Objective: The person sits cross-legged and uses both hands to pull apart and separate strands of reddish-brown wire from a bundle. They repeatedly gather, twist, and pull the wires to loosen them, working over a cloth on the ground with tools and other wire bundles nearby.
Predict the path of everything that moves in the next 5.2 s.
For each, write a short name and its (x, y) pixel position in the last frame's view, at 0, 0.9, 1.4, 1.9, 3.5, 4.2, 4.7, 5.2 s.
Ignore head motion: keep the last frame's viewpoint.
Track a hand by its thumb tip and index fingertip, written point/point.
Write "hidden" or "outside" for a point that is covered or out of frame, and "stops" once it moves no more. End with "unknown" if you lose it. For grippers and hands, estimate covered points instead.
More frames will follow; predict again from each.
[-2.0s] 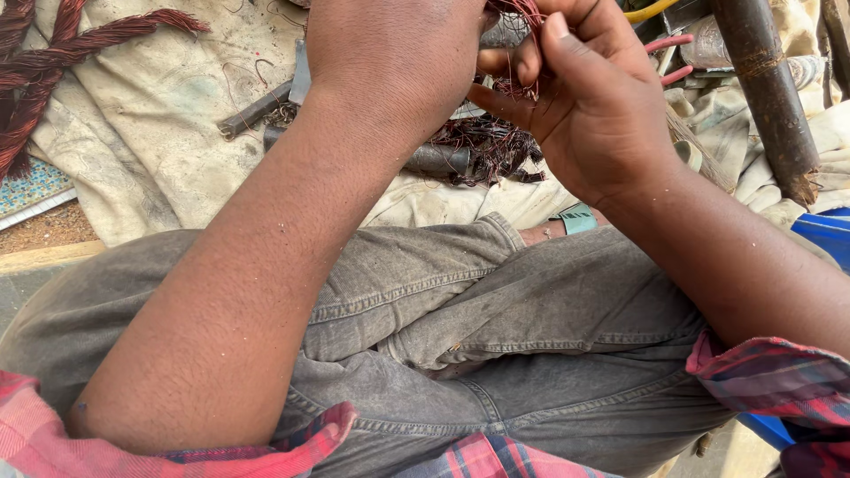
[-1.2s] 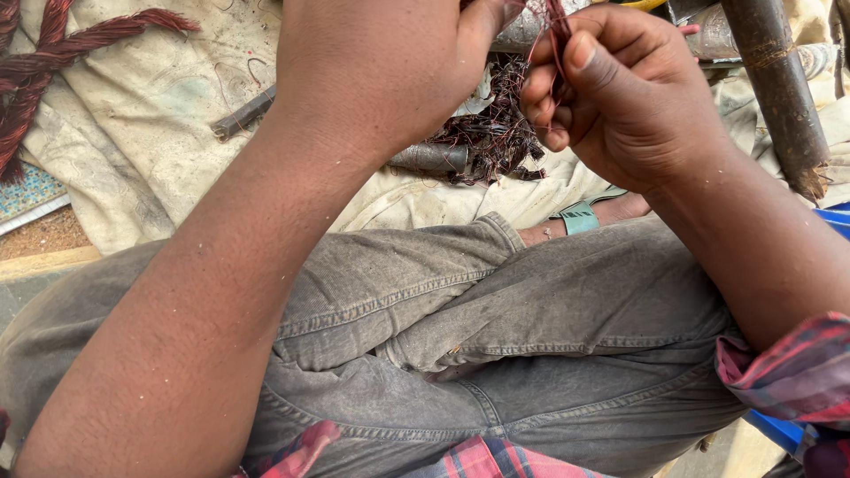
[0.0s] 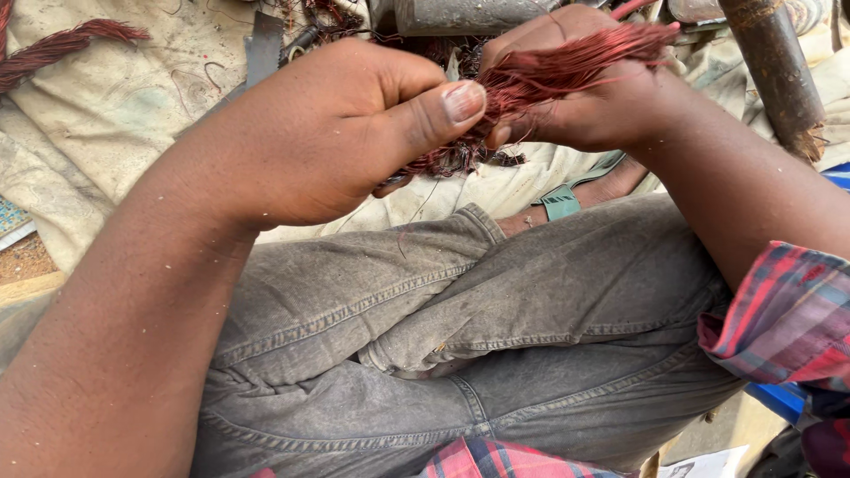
thick reddish-brown wire bundle: (525, 80) (442, 33) (454, 24) (458, 65) hidden (444, 25) hidden hidden
left hand: (487, 101)/(448, 170) (438, 73)/(381, 63) (445, 33)/(413, 100) (442, 99)/(390, 65) (340, 77)/(298, 91) (371, 61)/(341, 64) (377, 66)/(345, 57) (384, 66)/(342, 48)
right hand: (501, 148)/(501, 121) (455, 93)/(457, 9) (489, 43)/(494, 22) (524, 92)/(506, 14) unknown

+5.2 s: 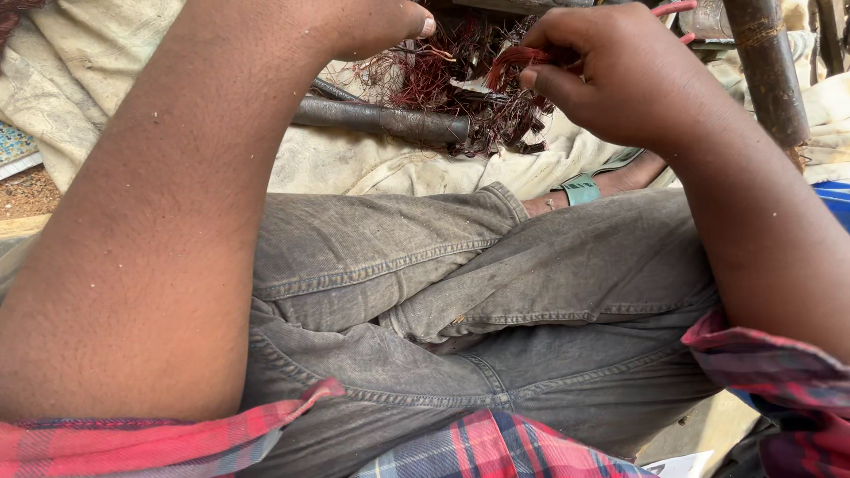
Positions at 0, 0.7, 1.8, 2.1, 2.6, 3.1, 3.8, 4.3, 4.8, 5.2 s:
thick reddish-brown wire bundle: hidden (499, 45) (496, 42) (512, 109) (492, 58) (482, 78) (515, 69) (516, 40) (502, 23) (507, 58)
small hank of reddish wire: (518, 58) (570, 71) hidden hidden hidden hidden hidden hidden hidden hidden
left hand: (423, 23)/(379, 4) (479, 166)/(439, 43) (475, 81)/(461, 49) (461, 96)/(463, 87) (444, 86)/(434, 63) (454, 109)/(455, 65) (532, 120)/outside (508, 58)/(495, 2) outside (492, 42)/(465, 34)
right hand: (532, 81)/(533, 53) (591, 96)/(595, 54) (524, 59)/(521, 41) (547, 120)/(541, 113) (518, 100)/(518, 20) (484, 92)/(502, 54) (501, 99)/(513, 95) (488, 75)/(516, 71) (498, 42)/(522, 20) (482, 103)/(511, 79)

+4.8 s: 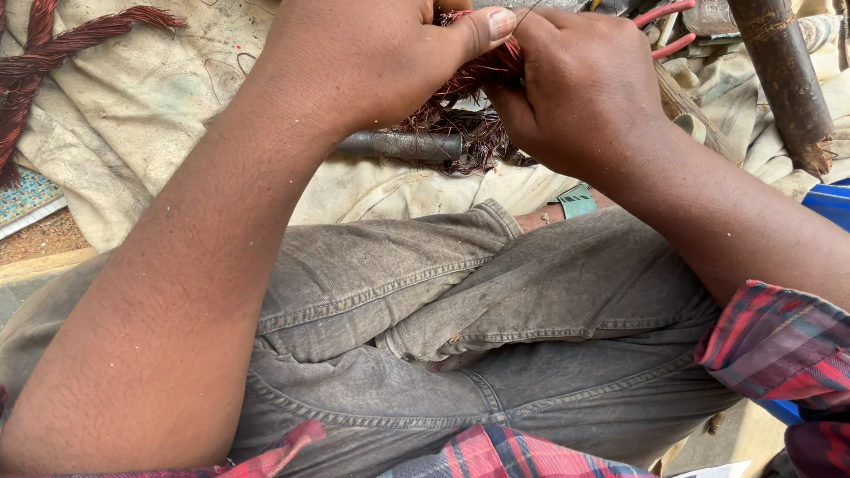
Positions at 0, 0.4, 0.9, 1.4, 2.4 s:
thick reddish-brown wire bundle: (489, 64) (496, 94) (524, 97) (536, 36) (539, 64)
left hand: (500, 27)/(450, 35) (477, 88)/(452, 81) (509, 43)/(490, 77) (511, 95)/(507, 28) (516, 64)/(556, 34)
right hand: (487, 79)/(509, 58) (478, 134)/(505, 109) (502, 185)/(496, 151) (513, 126)/(539, 140) (496, 137)/(518, 155)

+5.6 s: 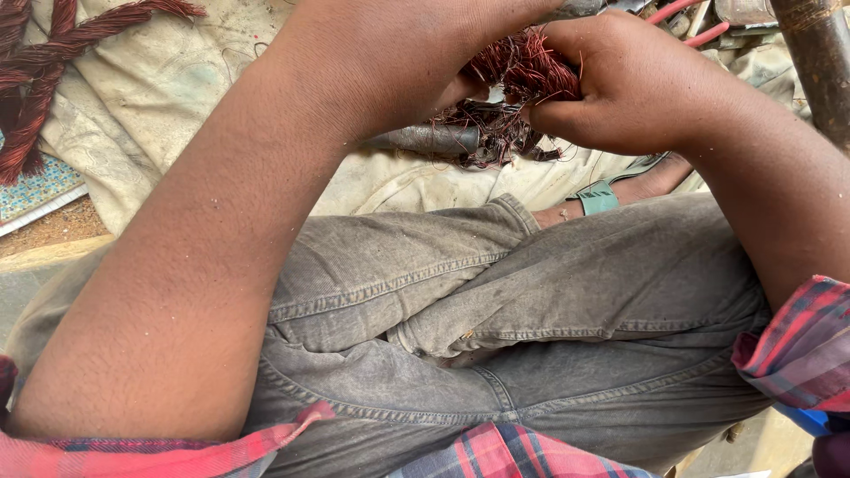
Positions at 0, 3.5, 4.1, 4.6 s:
thick reddish-brown wire bundle: (525, 64) outside (430, 18) outside
thick dark metal rod: (414, 138) outside outside outside
right hand: (538, 118)/(533, 82) outside outside (509, 0)/outside

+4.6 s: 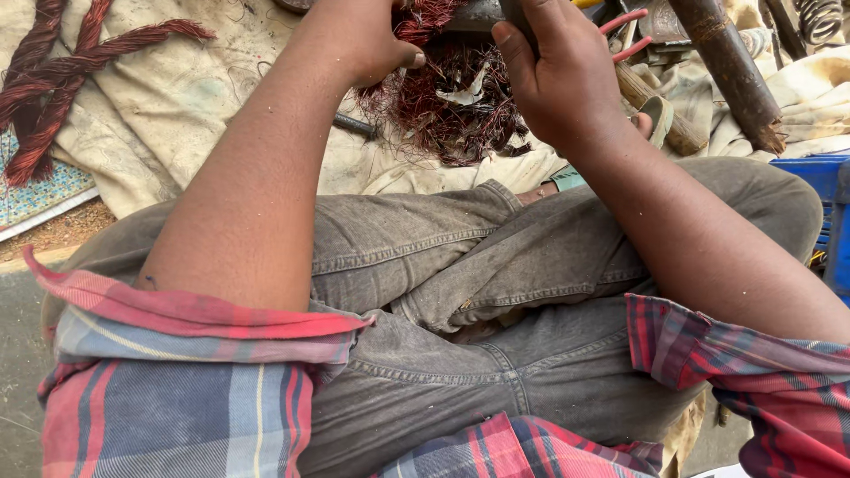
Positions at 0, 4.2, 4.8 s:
thick reddish-brown wire bundle: (422, 21) (500, 61) (504, 46)
thick dark metal rod: (518, 19) (441, 111) (441, 111)
right hand: (483, 23)/outside (495, 86)/(485, 44) (485, 78)/(483, 46)

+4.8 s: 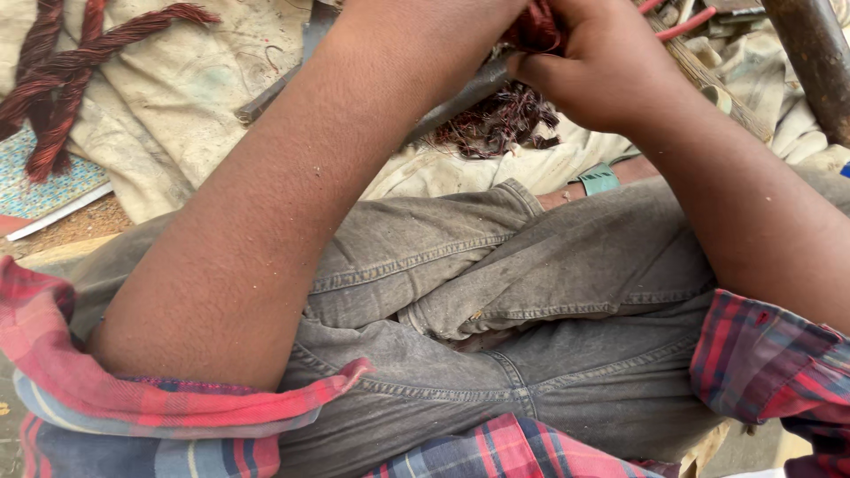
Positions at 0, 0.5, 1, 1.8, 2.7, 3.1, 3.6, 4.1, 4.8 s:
thick reddish-brown wire bundle: (534, 27) outside outside outside outside outside outside outside outside
bunch of twisted wire ropes: (66, 69) (43, 38) outside (542, 10) outside outside outside outside outside
right hand: (509, 64)/(508, 27) (537, 44)/(538, 35) (553, 42)/(549, 36) (581, 23)/outside (574, 33)/outside (599, 8)/outside outside (529, 85)/(543, 2) (493, 164)/outside

